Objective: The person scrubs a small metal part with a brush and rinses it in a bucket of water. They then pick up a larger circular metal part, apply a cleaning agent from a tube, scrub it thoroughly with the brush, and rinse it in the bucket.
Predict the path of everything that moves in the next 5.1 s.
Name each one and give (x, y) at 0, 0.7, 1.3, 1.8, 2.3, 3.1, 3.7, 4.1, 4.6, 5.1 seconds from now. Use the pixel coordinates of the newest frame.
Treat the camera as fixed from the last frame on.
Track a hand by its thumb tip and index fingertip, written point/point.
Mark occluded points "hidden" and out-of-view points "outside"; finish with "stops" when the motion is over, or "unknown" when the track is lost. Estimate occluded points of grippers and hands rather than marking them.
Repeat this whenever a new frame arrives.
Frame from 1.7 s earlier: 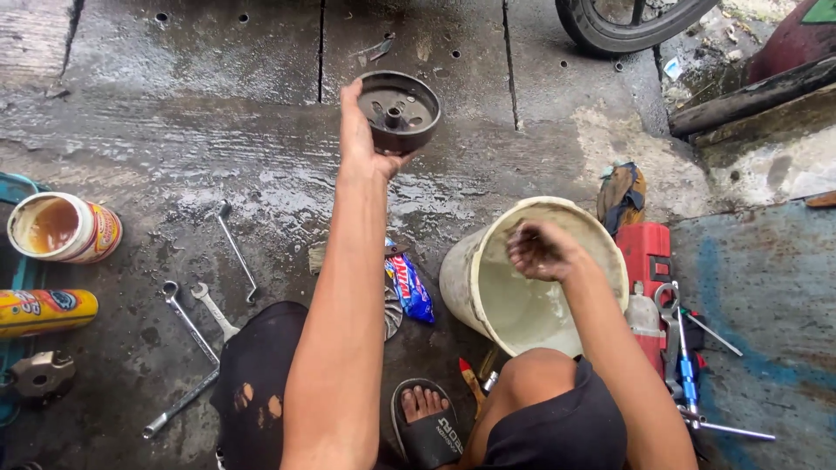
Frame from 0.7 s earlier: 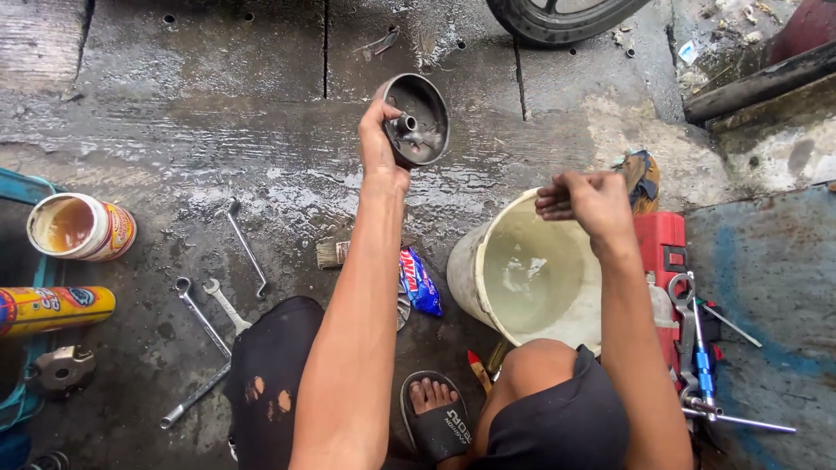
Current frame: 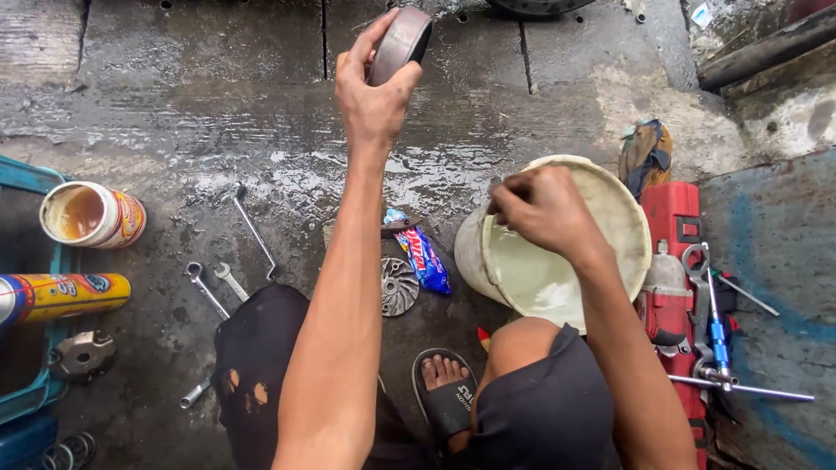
round dark metal clutch bell: (400, 47) (429, 90) (437, 89) (444, 93) (448, 94) (397, 53) (311, 181) (308, 201) (328, 245) (340, 241)
worn brown wooden paintbrush: (392, 228) (392, 228) (392, 228) (392, 228) (392, 228) (392, 228) (363, 235) (362, 240) (455, 189) (469, 187)
left hand: (408, 72)/(383, 14) (404, 76)/(416, 53) (420, 65)/(434, 65) (426, 76)/(438, 84) (431, 80)/(446, 71) (407, 66)/(377, 27) (238, 161)/(282, 150) (260, 174)/(281, 186) (297, 221)/(307, 235) (317, 217)/(321, 231)
right hand: (488, 193)/(488, 208) (482, 158)/(477, 130) (485, 170)/(478, 139) (488, 172)/(482, 146) (485, 175)/(480, 149) (481, 162)/(466, 127) (405, 251)/(412, 218) (409, 237)/(414, 224) (415, 214)/(420, 213) (425, 174)/(452, 176)

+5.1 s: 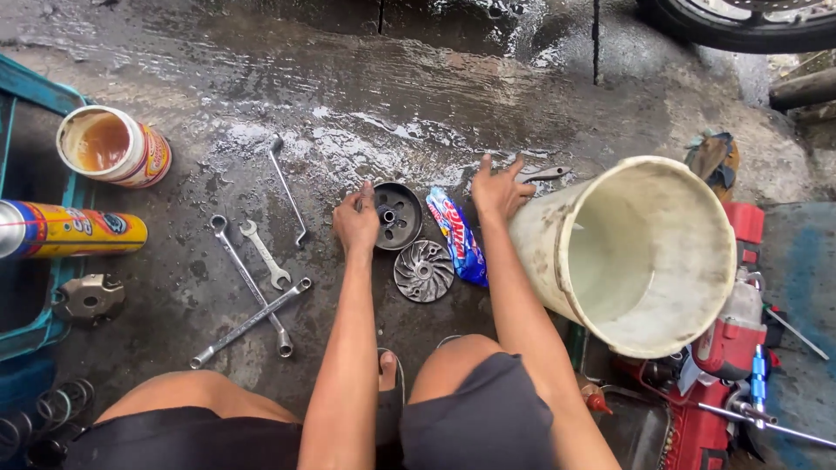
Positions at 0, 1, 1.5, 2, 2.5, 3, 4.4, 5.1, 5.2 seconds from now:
round dark metal clutch bell: (391, 215) (402, 212) (666, 31) (429, 192) (397, 213) (392, 202) hidden (477, 219) (477, 219)
worn brown wooden paintbrush: (537, 176) (728, 205) (672, 214) (666, 149) (586, 142) (610, 154) (612, 129) (648, 114) (643, 116)
blue cleaning paste sachet: (456, 238) (456, 238) (456, 238) (456, 238) (456, 238) (456, 238) (495, 113) (510, 155) (512, 157)
left hand: (372, 187)/(371, 202) (370, 172)/(379, 181) outside (388, 162)/(392, 179) (360, 189)/(368, 200) (376, 183)/(364, 182) (556, 116)/(486, 136) (527, 178)/(485, 150) (529, 177)/(490, 149)
right hand: (489, 156)/(515, 162) (676, 206)/(677, 192) (628, 201)/(629, 200) (600, 123)/(599, 135) (573, 121)/(565, 134) (597, 116)/(587, 119) (621, 96)/(604, 97) (631, 87)/(620, 85) (625, 90)/(616, 87)

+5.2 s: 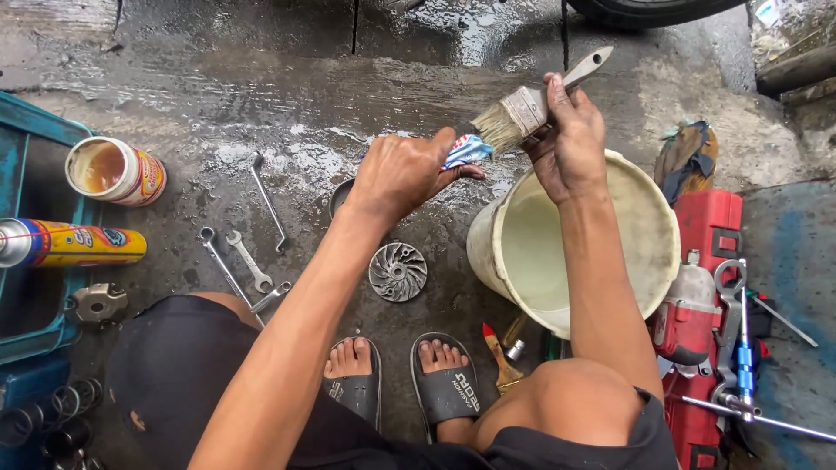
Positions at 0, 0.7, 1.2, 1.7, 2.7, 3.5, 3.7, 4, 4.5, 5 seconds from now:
round dark metal clutch bell: (341, 198) (341, 198) (341, 198) (341, 198) (341, 198) (472, 181) (465, 176) (457, 174) (468, 159) (444, 153)
worn brown wooden paintbrush: (539, 104) (526, 113) (532, 117) (543, 115) (548, 117) (574, 206) (568, 206) (596, 198) (527, 141) (507, 156)
blue cleaning paste sachet: (457, 153) (468, 156) (482, 148) (503, 148) (440, 257) stops
left hand: (476, 172)/(439, 147) (467, 160)/(453, 148) (489, 177)/(465, 145) (512, 165)/(486, 139) (338, 222)/(332, 219) (425, 179)/(420, 165) (418, 158)/(424, 150) (401, 133)/(425, 142) (411, 130)/(449, 125) (392, 118)/(431, 114)
right hand: (556, 82)/(550, 81) (543, 90)/(532, 87) (545, 95)/(534, 89) (566, 93)/(555, 86) (573, 91)/(564, 87) (570, 194)/(582, 188) (572, 193)/(585, 188) (618, 175)/(619, 178) (515, 119)/(549, 140) (491, 192)/(483, 175)

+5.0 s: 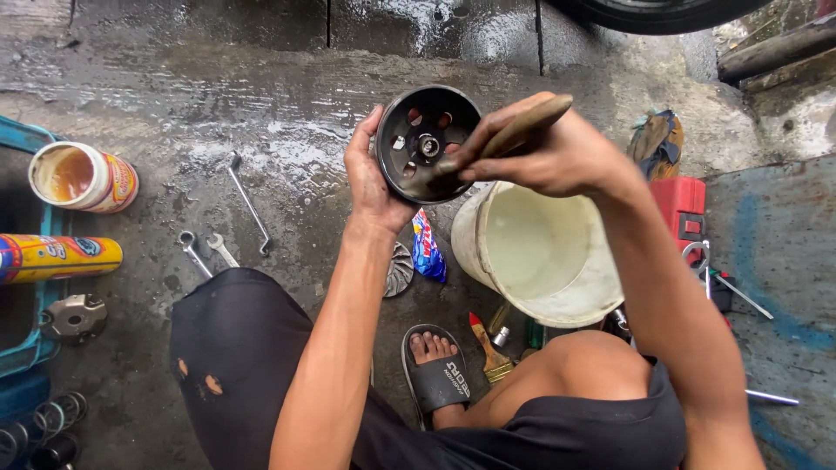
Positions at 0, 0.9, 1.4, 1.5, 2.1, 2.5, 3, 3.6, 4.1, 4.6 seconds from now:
round dark metal clutch bell: (430, 145) (402, 129) (434, 58) (436, 58) (421, 67) (429, 63) (427, 68) (422, 114) (367, 117) (390, 134)
worn brown wooden paintbrush: (490, 146) (453, 151) (498, 65) (490, 83) (464, 90) (475, 64) (474, 75) (473, 111) (415, 125) (427, 130)
left hand: (374, 110)/(412, 106) (349, 96)/(386, 79) (416, 21)/(427, 32) (423, 23)/(438, 24) (405, 4)/(424, 25) outside/(438, 22) (418, 4)/(435, 1) (406, 83)/(411, 70) (310, 97)/(373, 84) (346, 111)/(382, 83)
right hand: (475, 182)/(467, 166) (466, 161)/(438, 154) (487, 92)/(472, 86) (475, 115)/(462, 107) (456, 94)/(445, 81) (447, 77)/(459, 67) (458, 88)/(476, 76) (464, 132)/(459, 127) (421, 147)/(402, 142) (437, 145)/(417, 138)

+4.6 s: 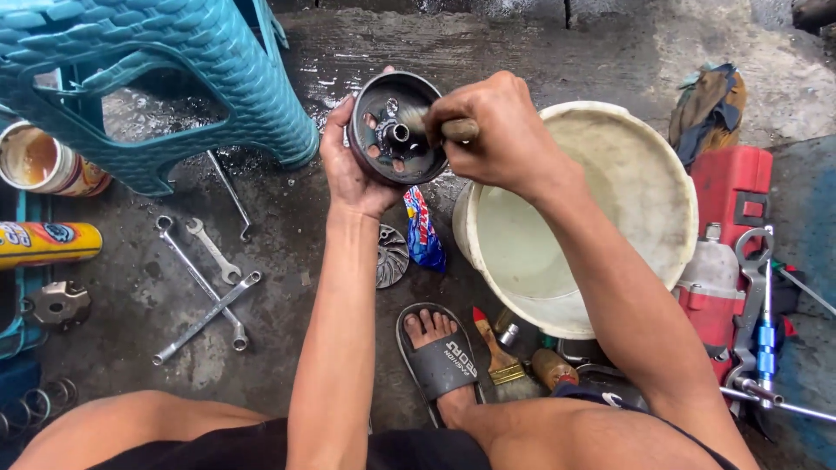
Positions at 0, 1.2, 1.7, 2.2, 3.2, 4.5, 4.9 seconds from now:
worn brown wooden paintbrush: (441, 127) (461, 145) (443, 166) (430, 128) (447, 119) (444, 140) (460, 128)
left hand: (350, 103)/(392, 68) (351, 105)/(387, 72) (329, 100)/(375, 61) (330, 101)/(383, 95) (360, 90)/(402, 89) (367, 101)/(390, 99) (363, 95)/(379, 73)
right hand: (453, 144)/(430, 136) (453, 165)/(448, 179) (423, 168)/(424, 176) (389, 142)/(396, 141) (424, 133)/(413, 119) (429, 145)/(418, 143) (451, 138)/(442, 129)

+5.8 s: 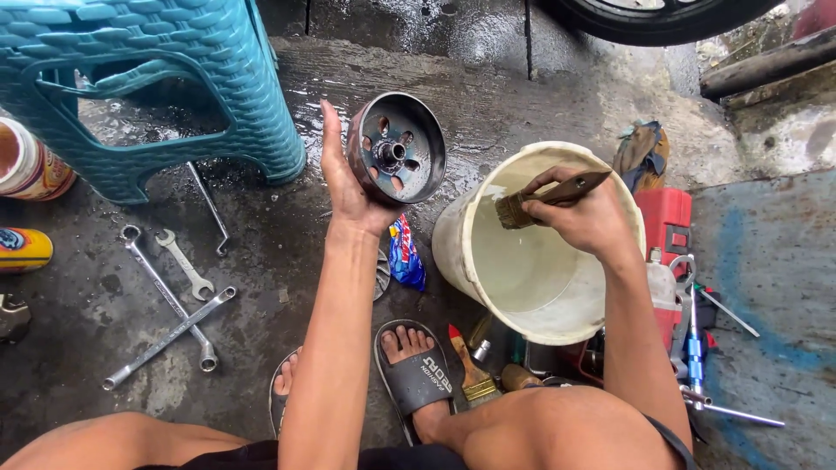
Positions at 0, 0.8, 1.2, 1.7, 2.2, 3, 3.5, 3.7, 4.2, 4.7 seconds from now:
worn brown wooden paintbrush: (549, 198) (456, 133) (470, 148) (466, 193) (440, 181) (442, 195) (451, 178) (446, 163) (454, 148) (471, 164)
left hand: (321, 100)/(388, 97) (384, 115)/(403, 90) (384, 109)/(393, 74) (357, 120)/(388, 80) (344, 112)/(384, 114) (349, 126)/(388, 96) (342, 126)/(382, 97) (348, 127)/(397, 96) (328, 117)/(358, 99) (358, 112)/(391, 78)
right hand: (533, 210)/(533, 192) (426, 138)/(415, 122) (443, 149)/(433, 139) (434, 208)/(431, 212) (402, 189)/(395, 196) (440, 208)/(418, 209) (444, 196)/(423, 197) (425, 172)/(394, 161) (460, 167)/(428, 164) (461, 183)/(435, 180)

